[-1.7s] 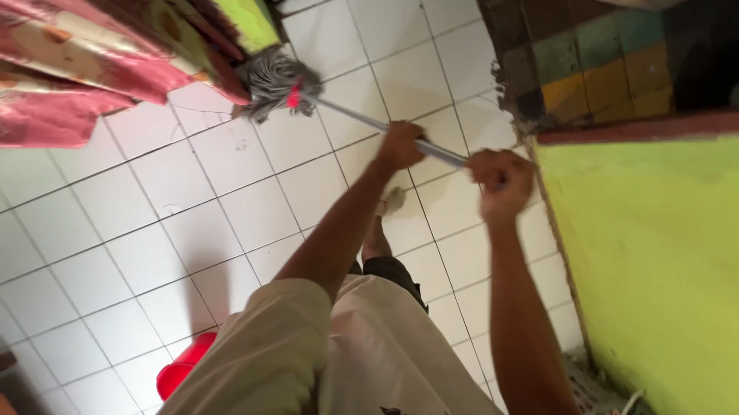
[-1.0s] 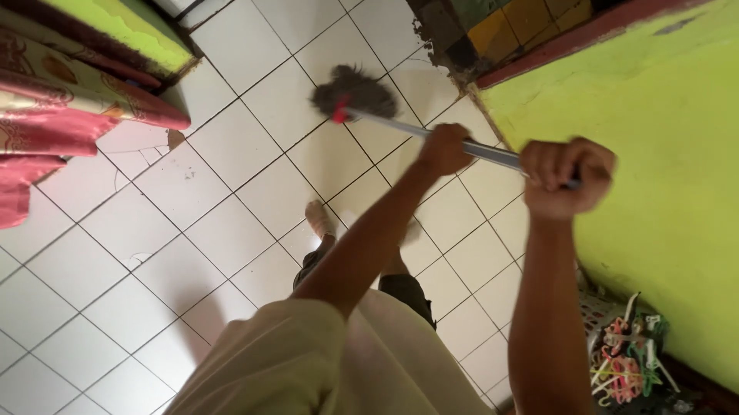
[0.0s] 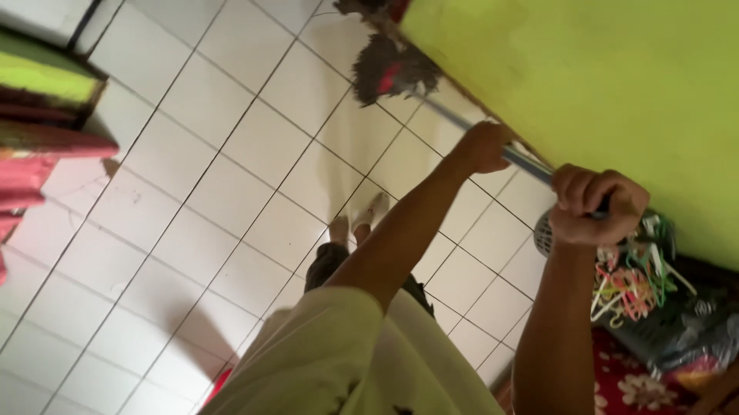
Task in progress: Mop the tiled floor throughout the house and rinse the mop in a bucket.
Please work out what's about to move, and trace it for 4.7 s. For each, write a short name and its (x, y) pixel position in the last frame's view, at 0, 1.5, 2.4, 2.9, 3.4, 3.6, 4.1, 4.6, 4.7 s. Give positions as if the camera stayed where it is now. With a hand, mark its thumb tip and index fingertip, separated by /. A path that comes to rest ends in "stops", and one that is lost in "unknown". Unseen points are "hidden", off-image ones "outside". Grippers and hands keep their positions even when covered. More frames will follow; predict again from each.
grey string mop with metal handle: (450, 116) (553, 264) (629, 296) (543, 290) (547, 330) (593, 391) (596, 414) (433, 282) (373, 243)
left hand: (507, 163)/(507, 151) (571, 315)/(568, 306) (600, 339)/(597, 333) (547, 322)/(547, 317) (539, 352)/(533, 348) outside outside (469, 310)/(474, 301) (417, 263)/(418, 254)
right hand: (626, 189)/(589, 212) outside/(671, 409) outside outside outside outside outside outside/(546, 410) (491, 353)/(473, 353)

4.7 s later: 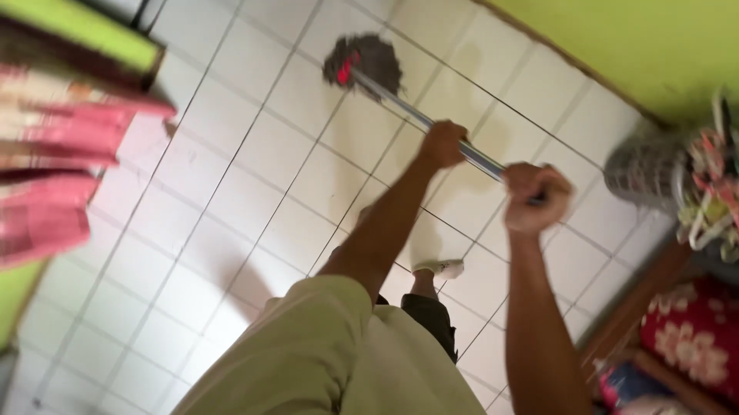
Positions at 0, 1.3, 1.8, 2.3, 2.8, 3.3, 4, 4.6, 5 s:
grey string mop with metal handle: (413, 113) (247, 108) (28, 170) (57, 105) (78, 128) (58, 167) (131, 111) (92, 212) (225, 110)
left hand: (464, 156)/(464, 146) (330, 122)/(328, 123) (137, 155)/(133, 148) (163, 87)/(161, 84) (176, 101)/(170, 96) (163, 142)/(157, 139) (220, 88)/(224, 87) (190, 176)/(180, 174) (321, 81)/(315, 73)
right hand: (561, 184)/(537, 194) (355, 107)/(351, 132) (28, 124)/(50, 138) outside/(14, 83) outside/(41, 75) (30, 84)/(72, 120) outside/(126, 52) (88, 148)/(124, 170) (251, 57)/(282, 90)

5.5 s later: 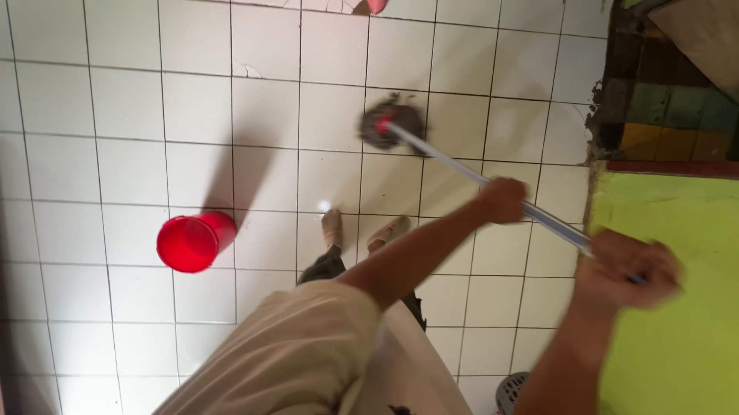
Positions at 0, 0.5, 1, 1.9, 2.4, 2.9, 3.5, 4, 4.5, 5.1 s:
grey string mop with metal handle: (462, 168) (357, 151) (570, 222) (304, 225) (460, 295) (433, 297) (376, 303) (559, 364) (467, 361) (375, 366)
left hand: (517, 210)/(512, 201) (403, 175)/(398, 175) (587, 264)/(591, 254) (353, 227)/(350, 219) (501, 319)/(497, 314) (488, 324)/(481, 314) (420, 298)/(417, 296) (580, 384)/(579, 380) (522, 381)/(512, 372) (421, 359)/(416, 354)
right hand: (658, 258)/(635, 277) (480, 209)/(463, 232) (702, 336)/(665, 342) (400, 286)/(403, 299) outside outside (509, 380)/(494, 397) outside outside outside

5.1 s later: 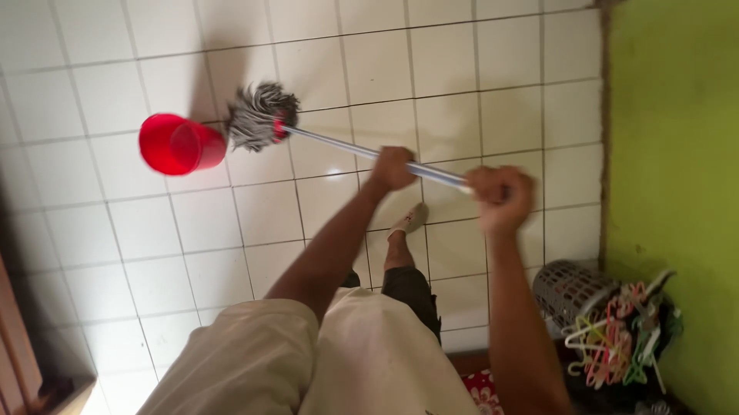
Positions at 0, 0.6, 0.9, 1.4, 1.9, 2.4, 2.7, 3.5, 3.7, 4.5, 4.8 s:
grey string mop with metal handle: (356, 150) (519, 211) (437, 217) (306, 233) (451, 363) (394, 327) (303, 283) (404, 406) (351, 372) outside outside
left hand: (417, 171)/(412, 169) (551, 271)/(551, 259) (497, 256)/(488, 248) (359, 250)/(359, 242) (477, 393)/(478, 388) (439, 350)/(434, 339) (350, 289)/(348, 284) outside (392, 407)/(393, 393) outside outside
right hand: (515, 169)/(502, 199) (659, 348)/(617, 355) (639, 341)/(591, 340) (412, 308)/(404, 325) outside outside (388, 379)/(381, 392) outside outside outside outside

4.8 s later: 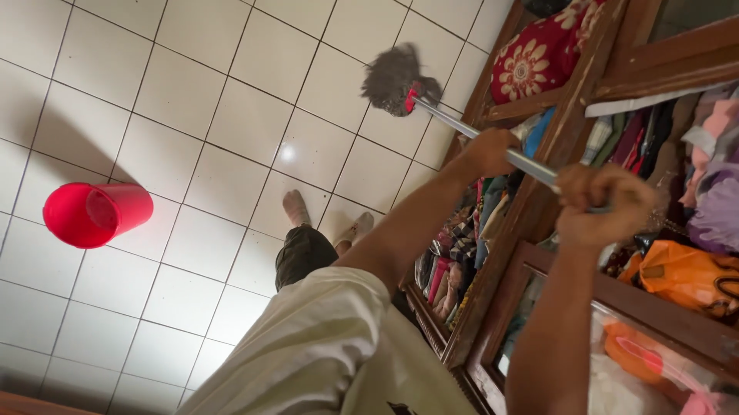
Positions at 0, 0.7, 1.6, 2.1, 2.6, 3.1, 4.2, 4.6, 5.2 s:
grey string mop with metal handle: (460, 127) (299, 181) (407, 240) (180, 251) (323, 298) (355, 312) outside outside outside
left hand: (514, 164)/(513, 153) (349, 186)/(346, 183) (470, 268)/(467, 257) (261, 246)/(259, 240) (389, 321)/(391, 313) (409, 353)/(409, 339) outside outside (180, 394)/(173, 395)
right hand: (634, 178)/(601, 206) (431, 173)/(420, 202) (599, 364)/(551, 362) (291, 294)/(282, 310) outside outside outside outside outside

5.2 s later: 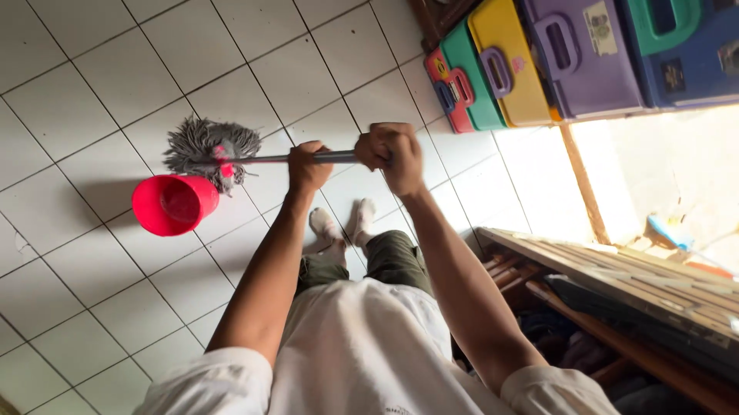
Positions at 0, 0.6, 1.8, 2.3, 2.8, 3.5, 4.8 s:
grey string mop with metal handle: (275, 159) (516, 199) (673, 249) (654, 227) (670, 240) (548, 193) (476, 205)
left hand: (323, 145)/(320, 153) (532, 233)/(522, 235) (615, 293)/(611, 286) (635, 284)/(615, 284) (623, 287)/(614, 284) (539, 232)/(531, 233) (477, 245)/(475, 242)
right hand: (382, 132)/(389, 155) (686, 293)/(655, 312) (715, 323)/(690, 320) outside (735, 336)/(699, 331) (677, 296)/(646, 302) (581, 319)/(561, 319)

